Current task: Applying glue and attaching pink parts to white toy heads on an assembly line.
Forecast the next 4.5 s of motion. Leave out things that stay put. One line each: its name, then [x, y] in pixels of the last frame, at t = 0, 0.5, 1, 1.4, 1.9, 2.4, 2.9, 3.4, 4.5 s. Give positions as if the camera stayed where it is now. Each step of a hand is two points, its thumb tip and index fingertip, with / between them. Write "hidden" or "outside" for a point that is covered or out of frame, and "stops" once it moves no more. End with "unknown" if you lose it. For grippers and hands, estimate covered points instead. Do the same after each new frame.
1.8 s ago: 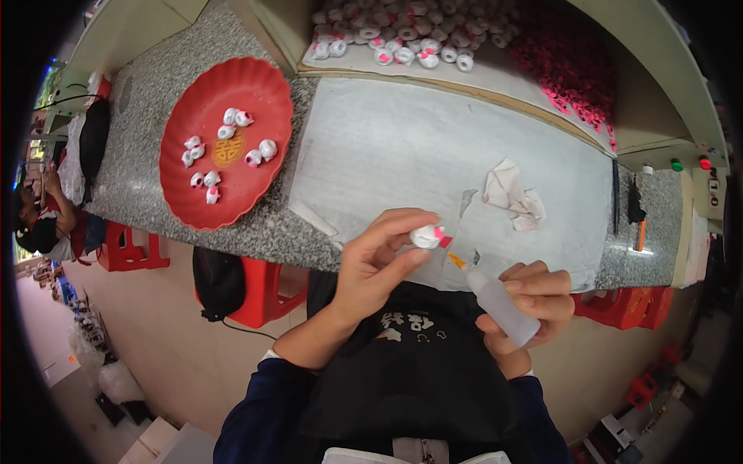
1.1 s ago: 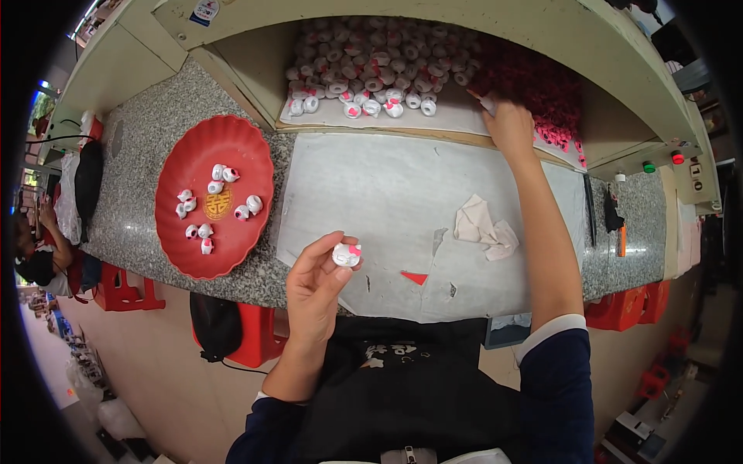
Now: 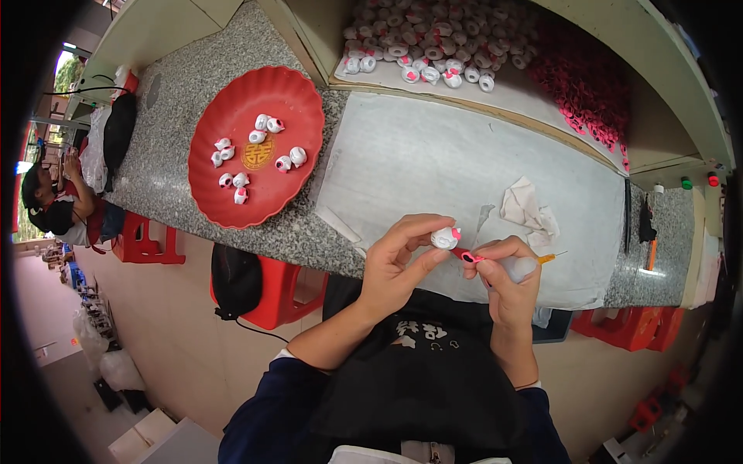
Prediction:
translucent glue bottle with orange nozzle: [520, 268] [507, 265] [497, 273] [505, 268] [501, 268] [498, 268] [496, 261] [500, 268] [544, 260]
white toy head with pink bow: [445, 238] [453, 249] [450, 251] [461, 265] [462, 259] [457, 260] [448, 254] [460, 258] [217, 176]
white toy head with pink bow: [486, 82] [486, 82] [486, 82] [486, 82] [486, 82] [486, 82] [486, 82] [486, 82] [473, 151]
small pink and black plastic part: [471, 258] [454, 259] [458, 267] [461, 274] [457, 267] hidden hidden hidden hidden
left hand: [443, 254]/[443, 217] [447, 260]/[451, 232] [442, 263]/[448, 236] [446, 275]/[457, 253] [448, 276]/[456, 250] [448, 273]/[454, 249] [440, 263]/[445, 243] [456, 274]/[458, 247] [468, 163]/[480, 146]
right hand: [479, 263]/[487, 257] [467, 262]/[473, 258] [462, 272]/[480, 243] [467, 277]/[470, 253] [463, 269]/[469, 246] [460, 270]/[466, 248] [460, 265]/[461, 244] [462, 269]/[469, 247] [535, 274]/[536, 237]

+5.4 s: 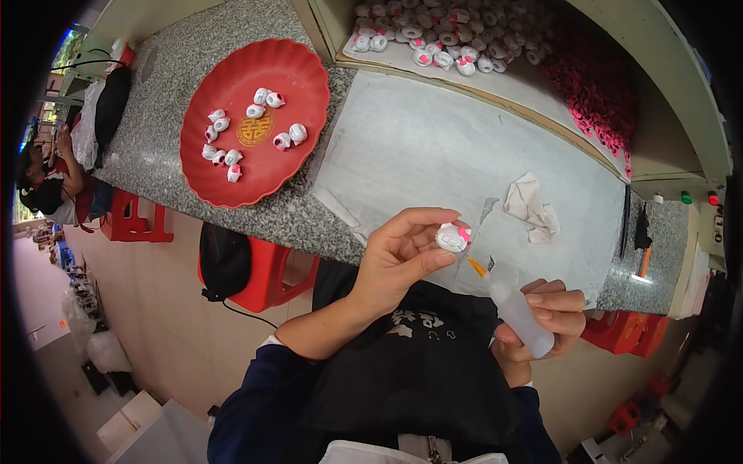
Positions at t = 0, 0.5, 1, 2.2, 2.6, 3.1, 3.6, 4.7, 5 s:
translucent glue bottle with orange nozzle: [518, 316] [513, 317] [516, 317] [511, 317] [517, 312] [578, 170] [570, 93] [533, 263] [528, 262]
white toy head with pink bow: [469, 199] [454, 238] [451, 239] [454, 240] [456, 238] [410, 198] [424, 196] [447, 227] [447, 227]
right hand: [487, 337]/[539, 315] [481, 338]/[534, 320] [486, 331]/[538, 319] [478, 332]/[528, 319] [491, 326]/[538, 310] [567, 176]/[577, 152] [562, 97]/[565, 85] [497, 254]/[507, 248] [499, 252]/[508, 245]

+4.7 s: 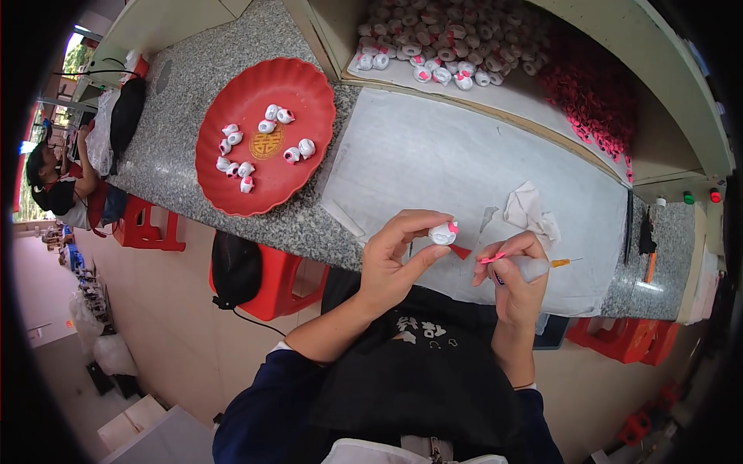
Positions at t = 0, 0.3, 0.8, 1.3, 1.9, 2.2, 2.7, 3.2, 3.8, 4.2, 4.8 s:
translucent glue bottle with orange nozzle: [529, 268] [524, 266] [513, 272] [512, 263] [491, 268] [498, 266] [492, 263] [492, 262] [487, 260] [501, 261] [491, 252]
white toy head with pink bow: [443, 233] [443, 233] [452, 240] [459, 242] [452, 248] [456, 255] [453, 250] [451, 247] [444, 247] [444, 259] [428, 256]
small pink and black plastic part: [491, 259] [489, 258] [461, 266] [460, 254] [453, 259] [452, 259] [450, 258] [447, 255] hidden hidden hidden
left hand: [443, 252]/[441, 218] [443, 251]/[441, 220] [447, 252]/[452, 229] [451, 256]/[462, 239] [442, 258]/[447, 233] [443, 267]/[448, 243] [442, 261]/[452, 238] [439, 261]/[448, 236] [433, 260]/[439, 234] [451, 266]/[459, 245] [442, 265]/[451, 243]
right hand: [494, 260]/[504, 254] [496, 257]/[505, 251] [468, 268]/[479, 264] [470, 258]/[479, 253] [450, 272]/[461, 231] [459, 266]/[463, 242] [455, 260]/[460, 236] [454, 258]/[459, 236] [448, 258]/[453, 237] [465, 260]/[473, 239] [460, 251]/[466, 224]

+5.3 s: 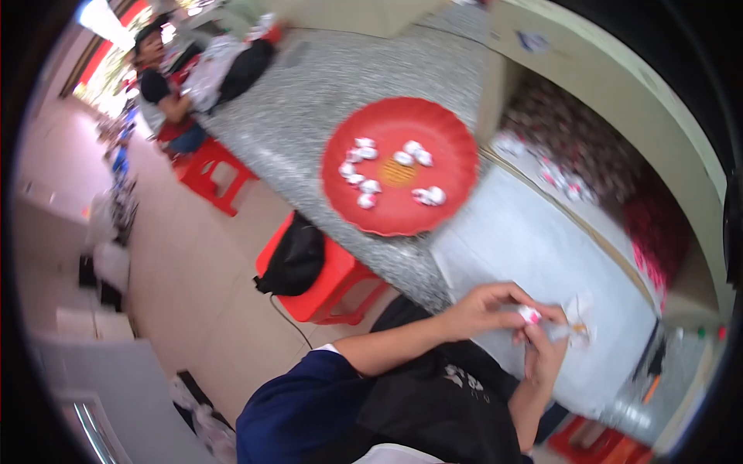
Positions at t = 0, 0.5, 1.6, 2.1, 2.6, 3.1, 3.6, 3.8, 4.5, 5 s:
translucent glue bottle with orange nozzle: [556, 331] [552, 328] [583, 355] [575, 353] [593, 352] [556, 381] [551, 381] stops
white toy head with pink bow: [529, 314] [519, 309] [405, 201] stops
white toy head with pink bow: hidden hidden hidden [593, 216] [518, 304] [520, 310] [520, 314] stops
left hand: [520, 323]/[532, 310] [511, 313]/[520, 299] [590, 195]/[600, 185] [594, 213]/[599, 210] [508, 310]/[517, 290] [512, 320]/[522, 293] [513, 323]/[521, 297] stops
right hand: [530, 325]/[536, 310] [522, 321]/[527, 302] [569, 355]/[595, 327] [565, 359]/[582, 336] [599, 362]/[607, 346] [532, 394]/[570, 383] [523, 395]/[566, 384] [520, 396]/[565, 385] stops

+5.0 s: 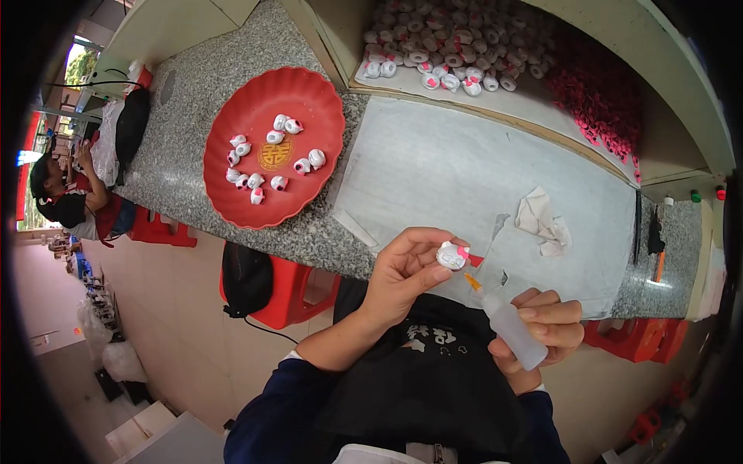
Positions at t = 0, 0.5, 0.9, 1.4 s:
translucent glue bottle with orange nozzle: [513, 331] [506, 327] [504, 327] [569, 242]
white toy head with pink bow: [453, 255] [451, 260] [448, 256] [395, 221]
left hand: [447, 271]/[448, 237] [449, 278]/[449, 243] [447, 272]/[448, 243] [393, 239]/[383, 204]
right hand: [480, 353]/[536, 332] [474, 349]/[530, 329] [473, 347]/[526, 327] [556, 248]/[579, 234]

